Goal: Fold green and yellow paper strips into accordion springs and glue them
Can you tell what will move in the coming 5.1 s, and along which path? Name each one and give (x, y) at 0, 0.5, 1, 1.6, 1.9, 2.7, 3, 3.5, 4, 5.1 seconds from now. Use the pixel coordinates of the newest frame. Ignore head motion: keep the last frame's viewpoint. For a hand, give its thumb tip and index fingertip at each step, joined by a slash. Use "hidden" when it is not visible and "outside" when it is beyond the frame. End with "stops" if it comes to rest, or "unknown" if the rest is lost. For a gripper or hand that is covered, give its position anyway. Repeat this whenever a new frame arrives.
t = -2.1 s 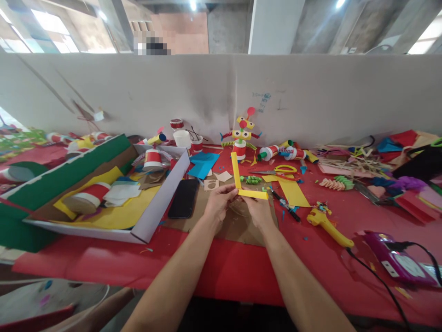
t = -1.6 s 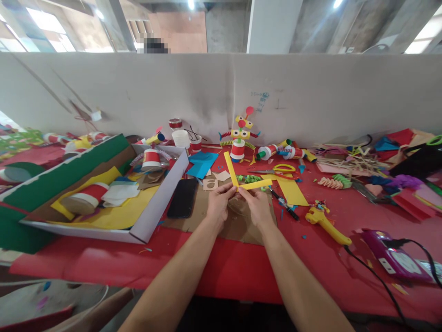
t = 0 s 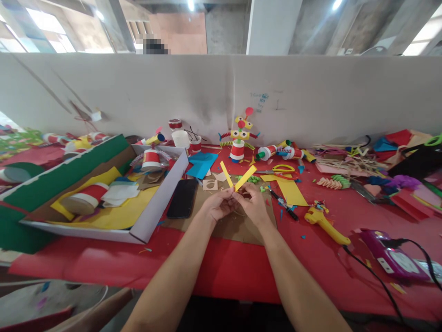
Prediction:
right hand: (234, 192)/(234, 188) (236, 192)/(233, 190) (237, 190)/(234, 185) (261, 181)/(258, 180) (232, 194)/(233, 187) (237, 190)/(235, 185) (240, 187)/(238, 186) (243, 186)/(240, 186) (241, 187)/(240, 186) (239, 191)/(236, 189)

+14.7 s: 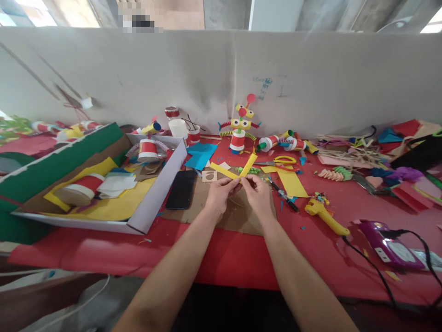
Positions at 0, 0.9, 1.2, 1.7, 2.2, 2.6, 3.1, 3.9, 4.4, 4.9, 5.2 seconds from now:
right hand: (243, 178)/(241, 180) (242, 179)/(239, 181) (241, 178)/(239, 179) (245, 177)/(244, 175) (242, 179)/(242, 177) (241, 183)/(241, 176) (240, 181)/(236, 183) (241, 178)/(238, 179) (240, 180)/(238, 180) (233, 185)/(233, 176) (232, 185)/(232, 176)

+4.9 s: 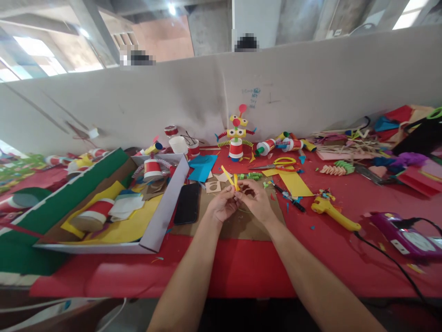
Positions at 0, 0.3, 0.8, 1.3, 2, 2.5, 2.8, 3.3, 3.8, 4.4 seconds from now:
left hand: (238, 189)/(237, 185) (237, 191)/(234, 184) (238, 192)/(234, 187) (238, 186)/(235, 181) (240, 186)/(238, 181) (237, 186)/(234, 183) (239, 186)/(236, 182) (240, 186)/(236, 179) (242, 182)/(239, 183) (243, 182)/(240, 177)
right hand: (237, 193)/(235, 184) (236, 193)/(234, 185) (239, 192)/(236, 186) (239, 188)/(236, 183) (240, 185)/(237, 182) (237, 189)/(237, 187) (239, 189)/(239, 189) (241, 186)/(237, 181) (244, 185)/(240, 185) (251, 182)/(251, 182)

